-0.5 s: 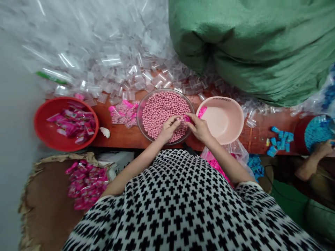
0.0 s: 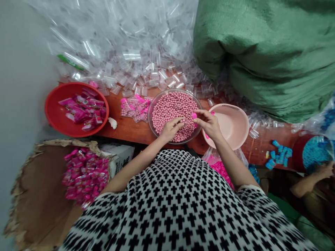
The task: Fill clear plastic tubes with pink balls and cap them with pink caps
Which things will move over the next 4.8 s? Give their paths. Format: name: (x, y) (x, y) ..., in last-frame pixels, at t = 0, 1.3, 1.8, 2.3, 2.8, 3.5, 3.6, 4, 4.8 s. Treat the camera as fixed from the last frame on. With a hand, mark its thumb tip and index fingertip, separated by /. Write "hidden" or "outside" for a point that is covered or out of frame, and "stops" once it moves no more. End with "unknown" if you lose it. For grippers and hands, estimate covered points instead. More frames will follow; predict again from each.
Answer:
clear plastic tube: (184, 121) (176, 123) (175, 133) (160, 118) (137, 104) hidden hidden hidden hidden
pink cap: (194, 116) (177, 119) (178, 129) (160, 115) hidden hidden hidden hidden hidden
pink cap: hidden (188, 124) (181, 131) hidden hidden hidden hidden hidden hidden
clear plastic tube: hidden hidden hidden hidden hidden (182, 116) (184, 117) (183, 120) (182, 125)
left hand: (184, 124)/(186, 120) (175, 122)/(178, 117) (177, 131)/(181, 127) (157, 117)/(160, 113) (146, 108)/(144, 102) (183, 119)/(184, 113) (184, 119)/(185, 114) (183, 122)/(182, 117) (186, 124)/(183, 120)
right hand: (192, 120)/(192, 113) (190, 130)/(187, 116) (179, 127)/(176, 130) (167, 113)/(168, 112) (177, 109)/(179, 110) (183, 120)/(183, 116) (184, 122)/(185, 119) (184, 124)/(188, 122) (214, 119)/(213, 121)

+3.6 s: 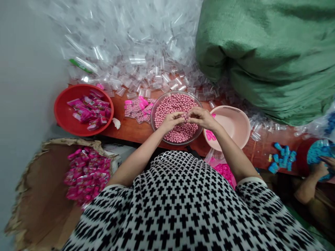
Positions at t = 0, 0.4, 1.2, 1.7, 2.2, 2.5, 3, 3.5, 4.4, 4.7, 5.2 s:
clear plastic tube: (186, 117) (185, 120) (184, 126) (188, 126) (198, 122) (197, 119) (187, 120) (184, 118) (184, 122) (183, 121) (187, 124)
pink cap: hidden hidden hidden (218, 124) (204, 120) (205, 118) (193, 117) (189, 116) (188, 120) (185, 115) (189, 120)
left hand: (186, 119)/(187, 115) (185, 122)/(184, 117) (188, 124)/(185, 121) (191, 124)/(188, 120) (198, 122)/(196, 119) (196, 121)/(195, 117) (185, 120)/(187, 116) (183, 121)/(185, 118) (186, 121)/(187, 119) (183, 119)/(183, 116) (186, 122)/(187, 119)
right hand: (186, 121)/(187, 119) (186, 124)/(190, 123) (215, 121)/(215, 122) (219, 126)/(220, 125) (208, 124)/(208, 120) (203, 123)/(202, 117) (193, 121)/(194, 114) (189, 121)/(190, 113) (189, 123)/(184, 117) (192, 118)/(188, 112) (196, 116)/(189, 117)

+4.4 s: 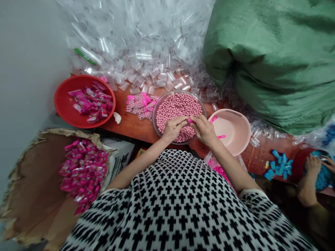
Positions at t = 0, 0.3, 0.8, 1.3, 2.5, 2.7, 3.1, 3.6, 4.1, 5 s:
clear plastic tube: hidden hidden hidden hidden (143, 84) (152, 88) (170, 117) (170, 120) (167, 114) (176, 118)
clear plastic tube: hidden hidden hidden hidden (149, 82) (159, 82) (189, 114) (182, 119) (184, 117) (191, 114)
left hand: (188, 122)/(189, 120) (185, 119)/(186, 116) (188, 123)/(190, 120) (181, 120)/(184, 117) (146, 87)/(143, 84) (153, 90)/(151, 84) (171, 120)/(172, 112) (172, 121)/(173, 119) (168, 117)/(170, 111) (181, 117)/(177, 115)
right hand: (191, 124)/(187, 118) (195, 119)/(191, 113) (199, 118)/(191, 118) (183, 115)/(181, 118) (148, 84)/(149, 81) (157, 85)/(158, 77) (189, 114)/(187, 109) (185, 120)/(183, 120) (183, 119)/(185, 117) (190, 116)/(192, 113)

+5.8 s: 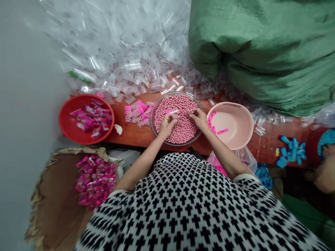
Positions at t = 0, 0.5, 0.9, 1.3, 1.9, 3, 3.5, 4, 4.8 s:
clear plastic tube: (174, 119) (177, 116) (180, 116) (180, 115) (185, 120) (192, 129) (195, 125) (190, 124) (189, 120)
pink cap: hidden hidden hidden hidden hidden hidden (200, 124) (194, 121) (191, 115)
pink cap: hidden hidden hidden hidden hidden hidden (201, 131) (201, 128) (202, 121)
left hand: (177, 120)/(175, 118) (180, 116)/(177, 112) (180, 116)/(179, 111) (181, 115)/(180, 108) (186, 122)/(185, 117) (196, 129)/(194, 126) (199, 123)/(198, 120) (192, 125)/(193, 120) (189, 119)/(191, 114)
right hand: (190, 115)/(191, 112) (188, 118)/(189, 109) (188, 120)/(188, 112) (189, 119)/(189, 113) (190, 121)/(185, 116) (221, 132)/(221, 131) (200, 124)/(197, 120) (196, 123)/(193, 117) (206, 123)/(198, 116)

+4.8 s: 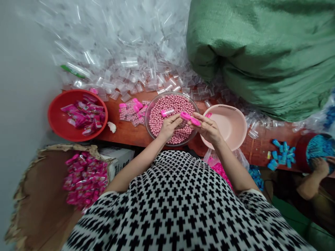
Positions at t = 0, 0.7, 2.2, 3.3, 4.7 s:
clear plastic tube: (183, 121) (179, 132) (131, 112) hidden hidden
pink cap: (185, 116) (182, 129) hidden hidden hidden
pink cap: (196, 122) (185, 130) hidden hidden hidden
clear plastic tube: hidden hidden (185, 116) (176, 124) (184, 124)
left hand: (183, 120)/(186, 115) (180, 129)/(183, 127) (140, 116)/(131, 107) (175, 125)/(174, 122) (183, 126)/(184, 120)
right hand: (199, 125)/(192, 117) (180, 125)/(178, 128) (184, 117)/(186, 110) (191, 124)/(190, 123) (189, 123)/(188, 116)

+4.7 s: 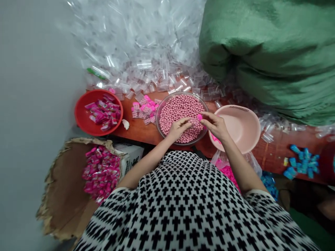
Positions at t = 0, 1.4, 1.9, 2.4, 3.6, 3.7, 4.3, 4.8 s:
clear plastic tube: (194, 123) (180, 121) (158, 117) (137, 108) hidden hidden hidden hidden
pink cap: (199, 117) (184, 120) (161, 113) (132, 103) hidden hidden hidden hidden
clear plastic tube: hidden hidden hidden hidden (177, 105) (170, 102) (175, 110) (179, 115)
clear plastic tube: hidden hidden hidden hidden (182, 109) (187, 113) stops
left hand: (193, 124)/(194, 119) (180, 123)/(182, 118) (157, 116)/(160, 111) (137, 105)/(136, 102) (176, 103)/(179, 100) (171, 100)/(175, 100) (178, 116)/(182, 116) (181, 115)/(177, 113)
right hand: (200, 122)/(198, 115) (183, 116)/(180, 115) (157, 109)/(156, 112) (158, 85)/(157, 85) (182, 111)/(180, 104) (187, 116)/(185, 110) (192, 116)/(189, 117) (188, 117)/(190, 113)

